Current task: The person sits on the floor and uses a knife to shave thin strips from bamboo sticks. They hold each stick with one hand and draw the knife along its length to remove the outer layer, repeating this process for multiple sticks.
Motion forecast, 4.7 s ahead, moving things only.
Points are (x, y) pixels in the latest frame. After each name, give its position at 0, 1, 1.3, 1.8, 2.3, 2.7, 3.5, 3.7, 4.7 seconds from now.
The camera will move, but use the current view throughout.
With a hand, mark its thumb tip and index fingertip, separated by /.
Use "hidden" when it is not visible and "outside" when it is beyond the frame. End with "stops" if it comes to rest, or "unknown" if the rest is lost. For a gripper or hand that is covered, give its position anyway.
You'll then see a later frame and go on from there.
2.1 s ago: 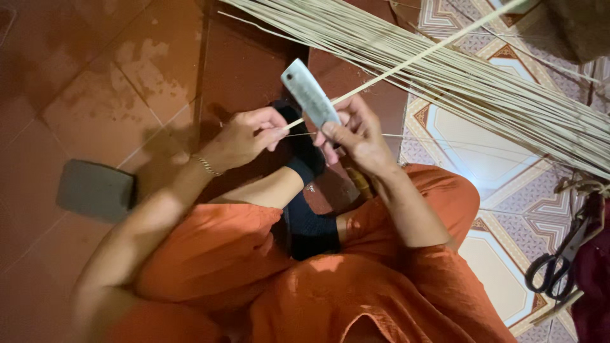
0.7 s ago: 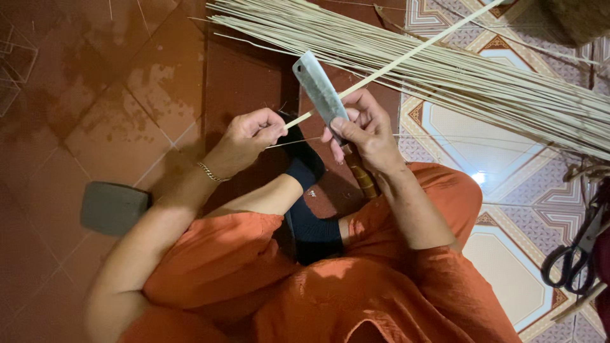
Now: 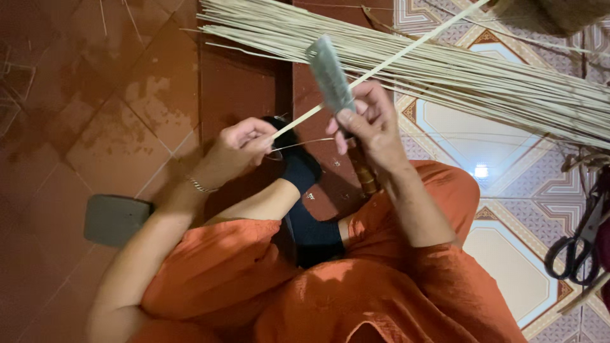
cleaver knife with wooden handle: (345, 112) (376, 106) (428, 80) (368, 113) (452, 88) (321, 143) (362, 113) (391, 97) (363, 111)
thin bamboo strip: (291, 126) (287, 138) (284, 137) (281, 124) (339, 118) (299, 121) (308, 124) (298, 130) (302, 127)
left hand: (268, 141)/(271, 139) (279, 138)/(281, 144) (277, 138)/(279, 145) (276, 130)/(285, 124) (271, 148)/(278, 150) (284, 131)/(282, 131) (285, 141)/(288, 132) (282, 142)/(285, 134) (284, 139)/(289, 129)
right hand: (340, 111)/(346, 100) (375, 107)/(384, 93) (427, 77)/(438, 68) (360, 108)/(359, 77) (451, 73)/(461, 45) (318, 142)/(313, 114) (362, 114)/(363, 93) (389, 98)/(395, 81) (365, 109)/(368, 94)

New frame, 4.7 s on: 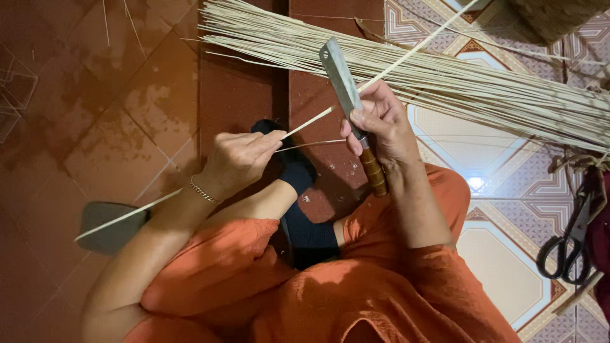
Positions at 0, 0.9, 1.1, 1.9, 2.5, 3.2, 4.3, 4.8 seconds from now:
cleaver knife with wooden handle: (354, 114) (330, 126) (344, 115) (428, 90) (361, 122) (398, 96) (313, 139) (343, 119)
thin bamboo strip: (295, 131) (290, 130) (281, 136) (272, 137) (278, 116) (341, 95) (283, 134) (284, 139)
left hand: (278, 143)/(282, 133) (279, 141)/(284, 133) (271, 142)/(275, 137) (255, 144)/(258, 141) (255, 124)/(258, 125) (262, 133)/(259, 129) (283, 140)/(281, 139) (278, 142)/(276, 144)
right hand: (356, 112)/(358, 98) (325, 122)/(328, 110) (346, 112)/(350, 97) (436, 76)/(440, 65) (360, 117)/(358, 98) (394, 86)/(404, 79) (312, 135)/(308, 126) (343, 114)/(341, 106)

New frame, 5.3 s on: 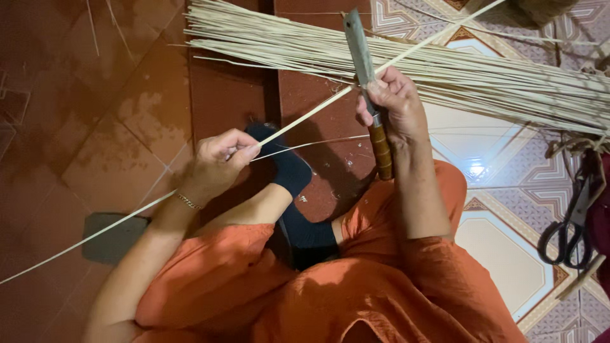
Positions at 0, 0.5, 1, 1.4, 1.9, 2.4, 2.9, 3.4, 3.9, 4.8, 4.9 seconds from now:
cleaver knife with wooden handle: (369, 95) (373, 88) (300, 137) (314, 128) (362, 96) (453, 83) (291, 150) (316, 127) (360, 93) (299, 136) (305, 131)
thin bamboo strip: (262, 143) (261, 150) (259, 151) (253, 155) (242, 164) (230, 165) (258, 145) (258, 152) (251, 157) (237, 158) (242, 156)
left hand: (256, 147)/(254, 148) (262, 154)/(264, 152) (272, 143)/(273, 142) (268, 148)/(270, 145) (260, 154)/(262, 153) (249, 151)/(250, 151) (263, 144)/(259, 150) (262, 149)/(271, 154) (250, 155)/(257, 160) (272, 134)/(275, 127) (271, 135)/(277, 123)
right hand: (371, 85)/(371, 82) (371, 74)/(374, 78) (296, 135)/(294, 127) (314, 122)/(312, 114) (362, 90)/(364, 84) (464, 45)/(463, 52) (287, 146)/(279, 130) (314, 125)/(306, 114) (362, 91)/(354, 84) (298, 130)/(290, 116) (303, 128)/(296, 115)

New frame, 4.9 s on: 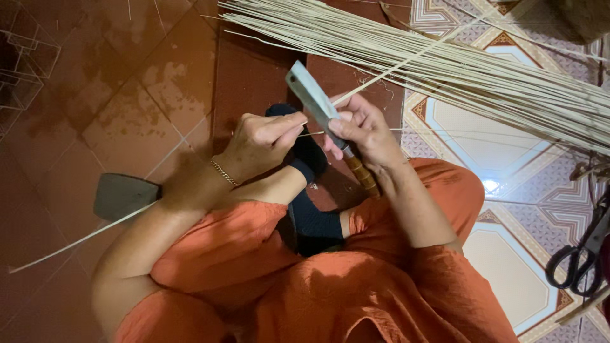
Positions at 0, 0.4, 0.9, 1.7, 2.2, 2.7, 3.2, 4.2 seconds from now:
cleaver knife with wooden handle: (333, 127) (384, 99) (461, 77) (358, 123) (389, 128) (367, 120) (365, 123) (437, 118)
thin bamboo strip: (267, 146) (260, 150) (226, 122) (274, 24) (322, 7) (354, 100) (368, 99) (349, 102)
left hand: (299, 127)/(306, 116) (292, 135)/(300, 124) (261, 109)/(265, 106) (314, 55)/(307, 33) (312, 36)/(328, 12) (333, 102)/(336, 98) (344, 109)/(344, 105) (342, 107)/(343, 106)
right hand: (331, 123)/(325, 109) (386, 92)/(387, 85) (463, 55)/(468, 23) (353, 109)/(344, 102) (392, 119)/(377, 91) (366, 110)/(359, 87) (368, 111)/(366, 104) (462, 84)/(442, 100)

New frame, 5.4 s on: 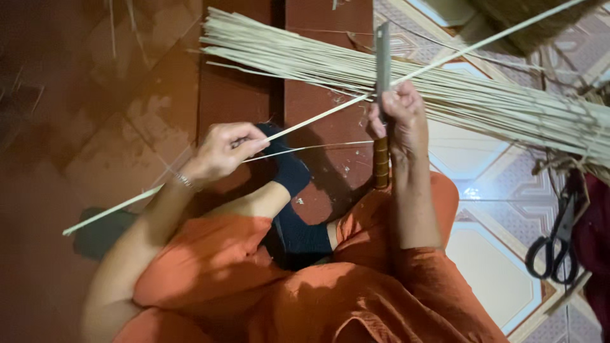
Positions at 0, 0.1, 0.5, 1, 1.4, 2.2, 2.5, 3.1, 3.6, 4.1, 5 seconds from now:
cleaver knife with wooden handle: (382, 105) (384, 105) (378, 104) (311, 142) (356, 121) (325, 135) (318, 141) (382, 115) (403, 110) (323, 142) (396, 114)
thin bamboo strip: (319, 116) (311, 122) (320, 116) (313, 126) (293, 137) (319, 126) (321, 124) (310, 124) (300, 130) (292, 142) (274, 145)
left hand: (263, 143)/(263, 144) (263, 144)/(263, 145) (264, 145)/(267, 141) (291, 140)/(291, 143) (276, 147)/(279, 150) (283, 146)/(287, 137) (290, 140)/(287, 142) (262, 141)/(263, 142) (255, 143)/(258, 142) (287, 145)/(292, 147) (261, 149)/(266, 152)
right hand: (386, 96)/(391, 94) (389, 95)/(394, 93) (377, 94)/(380, 93) (313, 136)/(314, 128) (357, 112)/(358, 108) (326, 127)/(330, 124) (318, 135)/(320, 128) (386, 102)/(389, 96) (407, 99)/(410, 99) (323, 133)/(323, 129) (402, 102)/(406, 103)

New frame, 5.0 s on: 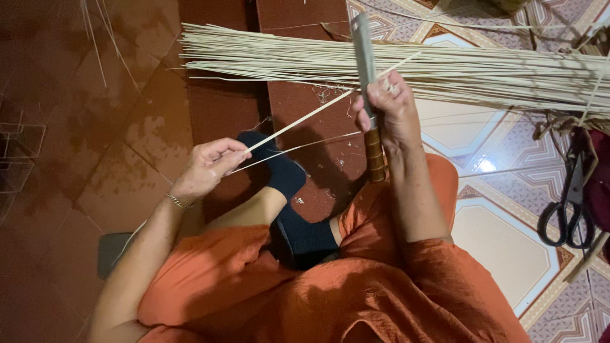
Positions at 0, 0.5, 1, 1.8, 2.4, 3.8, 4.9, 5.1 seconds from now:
cleaver knife with wooden handle: (369, 98) (420, 73) (285, 151) (350, 103) (410, 80) (504, 112) (450, 114) (434, 109)
thin bamboo strip: (253, 149) (230, 145) (249, 154) (249, 150) (239, 137) (287, 138) (306, 145) (305, 146)
thin bamboo strip: (345, 135) (345, 135) (345, 135) (345, 135) (345, 135) (345, 135) (345, 135) (289, 172)
left hand: (242, 155)/(248, 156) (230, 145)/(237, 146) (257, 142)/(265, 141) (247, 151)/(256, 150) (236, 141)/(243, 141) (253, 156)/(253, 153) (325, 153)/(322, 139) (319, 154)/(318, 157)
right hand: (373, 86)/(377, 85) (426, 53)/(420, 40) (281, 145)/(271, 125) (350, 89)/(352, 87) (419, 53)/(412, 41) (553, 88)/(538, 87) (477, 81)/(480, 65) (449, 82)/(457, 61)

